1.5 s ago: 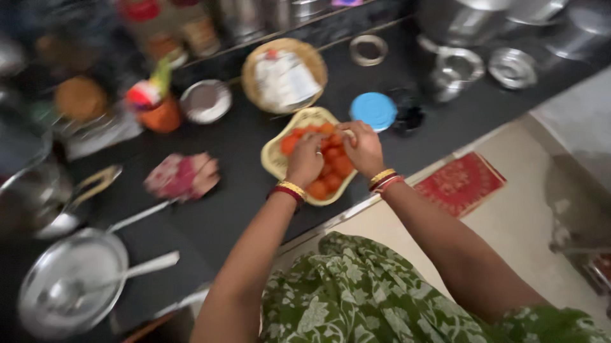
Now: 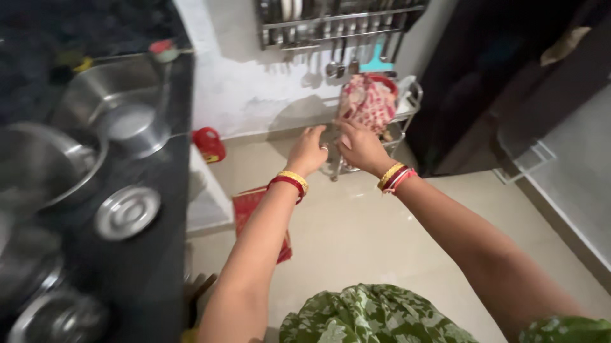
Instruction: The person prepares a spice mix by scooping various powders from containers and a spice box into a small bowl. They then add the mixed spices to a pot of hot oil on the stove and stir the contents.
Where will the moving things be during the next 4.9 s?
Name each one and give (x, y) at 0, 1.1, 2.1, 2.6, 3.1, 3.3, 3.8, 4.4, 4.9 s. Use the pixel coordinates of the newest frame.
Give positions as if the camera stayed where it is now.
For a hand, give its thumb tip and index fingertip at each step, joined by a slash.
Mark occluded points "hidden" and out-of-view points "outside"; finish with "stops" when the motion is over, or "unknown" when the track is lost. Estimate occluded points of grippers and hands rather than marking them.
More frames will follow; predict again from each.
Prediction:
small steel bowl: hidden hidden (400, 87) (357, 82) (271, 110) (249, 144) (203, 286) outside outside
left hand: (324, 145)/(323, 126) (431, 99)/(434, 88) (398, 84)/(397, 76) (347, 86)/(350, 79) (281, 126)/(282, 119) (267, 159)/(265, 152) (231, 291)/(226, 282) outside outside
right hand: (337, 143)/(335, 121) (445, 96)/(446, 85) (401, 72)/(403, 69) (363, 71)/(362, 67) (291, 111)/(287, 112) (271, 142)/(269, 143) (232, 265)/(230, 267) outside outside

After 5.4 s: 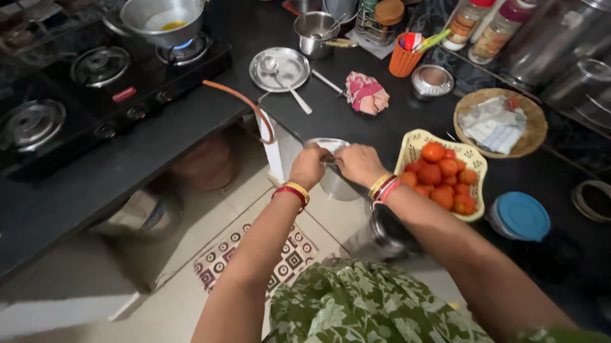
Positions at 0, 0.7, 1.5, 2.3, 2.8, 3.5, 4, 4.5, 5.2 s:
small steel bowl: (327, 151) (339, 108) (345, 122) stops
cream basket of tomatoes: (440, 175) (440, 175) (436, 180) (462, 189) (466, 192) (436, 162) stops
blue plastic lid: (522, 215) (522, 215) (522, 215) (531, 218) (554, 192) (399, 119) (396, 108) (377, 77) (371, 82)
white plastic tub of paste: (501, 223) (501, 223) hidden (516, 225) (542, 201) (388, 122) (378, 117) (376, 104) (376, 104)
left hand: (319, 163)/(331, 158) (330, 129)/(338, 127) (436, 174)/(433, 152) (465, 172)/(462, 158) (460, 172)/(457, 163) (387, 128)/(390, 135) (386, 127)/(382, 141) (356, 84)/(358, 81) (371, 75)/(373, 59)
right hand: (338, 160)/(337, 160) (348, 131)/(342, 128) (479, 201)/(494, 192) (494, 219)/(556, 228) (516, 209)/(581, 198) (378, 141)/(417, 121) (378, 134)/(417, 115) (408, 91)/(395, 95) (380, 111)/(384, 111)

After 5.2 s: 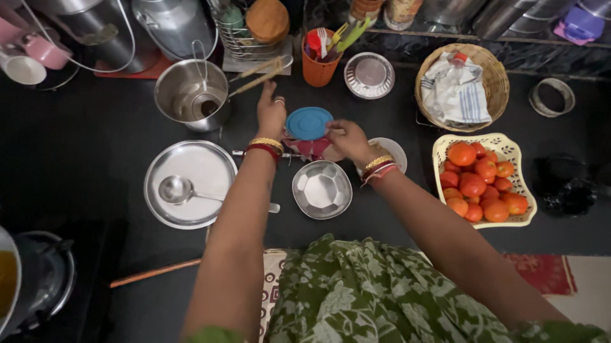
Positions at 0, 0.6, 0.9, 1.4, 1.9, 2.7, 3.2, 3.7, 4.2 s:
small steel bowl: (322, 189) (322, 189) (322, 189) (322, 189) (322, 189) (322, 189) (322, 189) (322, 189) (280, 179)
blue plastic lid: (309, 123) (277, 135) stops
white plastic tub of paste: (385, 158) (385, 158) (385, 158) (385, 158) (385, 158) (350, 152) (349, 151) (342, 154) (342, 154)
long steel ladle: (215, 198) (215, 198) (194, 203) (237, 195) (336, 128) (375, 170) (375, 170) (359, 171) (314, 192)
steel saucepan with strainer: (192, 94) (165, 104) stops
left hand: (281, 96)/(268, 76) (246, 147)/(244, 139) (216, 172)/(215, 159) (218, 182)/(219, 170) (304, 164)/(300, 150) (339, 163)/(322, 147) (337, 162)/(322, 147) (301, 161)/(288, 149) (254, 182)/(238, 177)
right hand: (329, 133)/(328, 128) (255, 203)/(258, 194) (242, 209)/(232, 200) (249, 206)/(254, 199) (370, 161)/(362, 148) (405, 188)/(390, 173) (401, 185)/(387, 174) (389, 193)/(374, 176) (356, 208)/(330, 193)

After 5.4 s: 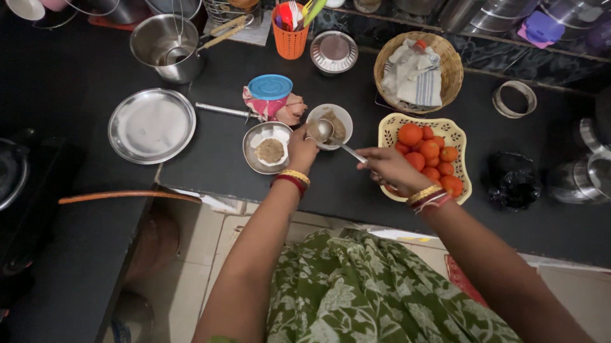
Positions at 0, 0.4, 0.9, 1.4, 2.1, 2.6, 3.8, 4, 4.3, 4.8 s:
white plastic tub of paste: (329, 127) (327, 125) (327, 125) (321, 126) (324, 125) (323, 127) (319, 131) (319, 131) (335, 128) (365, 125)
long steel ladle: (349, 151) (350, 142) (306, 149) (349, 136) (351, 145) (352, 133) (319, 139) (347, 138) (370, 144) (398, 147)
left hand: (310, 140)/(308, 125) (296, 136)/(295, 122) (254, 143)/(247, 128) (305, 144)/(302, 133) (306, 143)/(305, 129) (299, 138)/(306, 129) (258, 147)/(245, 132) (293, 138)/(287, 126) (320, 142)/(318, 130) (349, 129)/(346, 118)
right hand: (366, 164)/(356, 155) (371, 161)/(360, 150) (330, 167)/(318, 153) (377, 154)/(364, 142) (374, 156)/(364, 155) (376, 150)/(365, 143) (344, 159)/(336, 148) (364, 159)/(362, 147) (390, 166)/(388, 155) (418, 166)/(423, 158)

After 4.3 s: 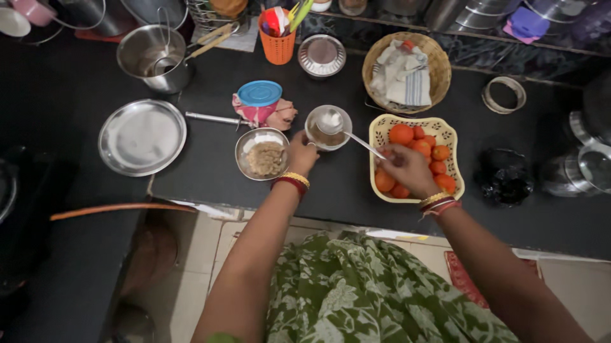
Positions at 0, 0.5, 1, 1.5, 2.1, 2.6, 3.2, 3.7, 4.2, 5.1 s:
white plastic tub of paste: (327, 128) (356, 123) (362, 119) stops
long steel ladle: (362, 142) (389, 143) (404, 136) stops
round steel spice box: hidden hidden outside outside outside outside (477, 5) (262, 134) (235, 192) (239, 176)
round steel spice box lid: hidden hidden hidden outside outside outside outside (256, 101) (228, 169) (240, 170)
left hand: (313, 142)/(310, 130) (341, 129)/(338, 117) (396, 56)/(392, 46) outside outside outside outside (215, 92)/(218, 113) (203, 166)/(204, 180) (212, 111)/(230, 129)
right hand: (382, 162)/(379, 151) (410, 161)/(414, 153) (454, 114)/(454, 113) outside outside outside (524, 5)/outside (307, 114)/(309, 97) (270, 164)/(269, 158) (221, 129)/(231, 128)

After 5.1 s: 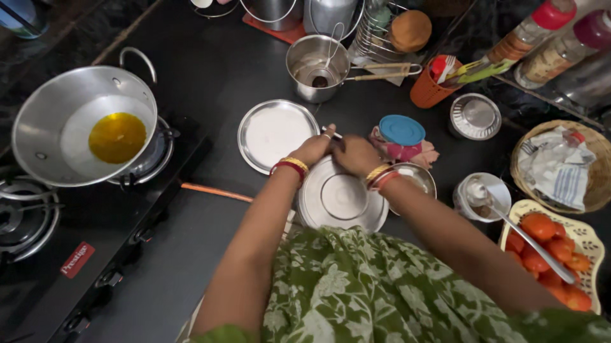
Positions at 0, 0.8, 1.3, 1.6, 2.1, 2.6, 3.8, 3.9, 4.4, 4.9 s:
round steel spice box: (344, 201) (349, 195) (333, 189) (333, 189) (333, 189) (333, 189) (333, 189) (333, 189) (341, 170) (361, 170)
round steel spice box lid: (344, 194) (347, 195) (350, 188) (313, 116) (273, 125) (282, 114) stops
small steel spice spoon: hidden hidden hidden (340, 180) (340, 180) (340, 180) (340, 180) (340, 180) (356, 174) (363, 168)
left hand: (333, 127)/(338, 146) (346, 122)/(338, 143) (303, 104)/(316, 125) (233, 94)/(260, 112) (225, 141)/(238, 148) (206, 175)/(216, 171) (194, 180)/(207, 178) (216, 167)/(225, 163) (320, 154)/(310, 149) (328, 156)/(311, 151)
right hand: (334, 146)/(342, 147) (340, 137)/(346, 147) (335, 135)/(343, 146) (306, 83)/(320, 89) (268, 163)/(268, 162) (222, 182)/(214, 172) (194, 204)/(167, 192) (218, 185)/(195, 174) (370, 169)/(374, 159) (366, 167)/(368, 163)

